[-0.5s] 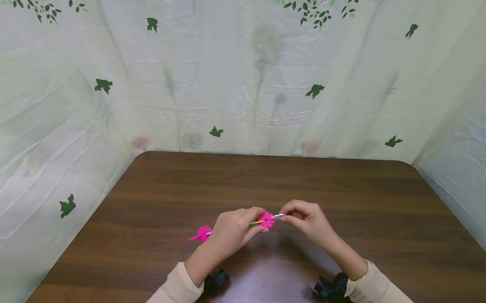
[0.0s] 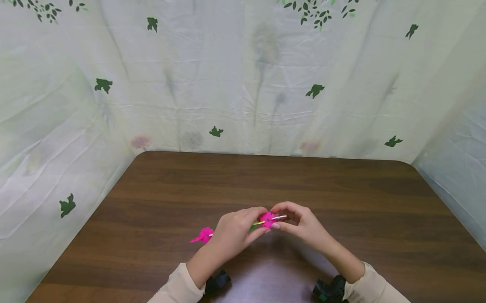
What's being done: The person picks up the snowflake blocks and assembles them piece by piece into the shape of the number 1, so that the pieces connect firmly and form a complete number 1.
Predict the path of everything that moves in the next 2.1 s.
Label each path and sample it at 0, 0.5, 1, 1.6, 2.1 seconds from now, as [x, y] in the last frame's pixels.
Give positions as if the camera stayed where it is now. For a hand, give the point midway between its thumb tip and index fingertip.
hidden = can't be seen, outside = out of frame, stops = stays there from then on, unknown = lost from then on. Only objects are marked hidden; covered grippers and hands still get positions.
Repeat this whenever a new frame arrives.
multicolored snowflake block chain: [235, 229] [255, 223] [268, 219] [284, 239] hidden
white snowflake block: [279, 218] [288, 212] [302, 197] [287, 194] hidden
left hand: [262, 222] [259, 220] [252, 220] [275, 234] unknown
right hand: [266, 219] [272, 213] [286, 197] [280, 195] unknown

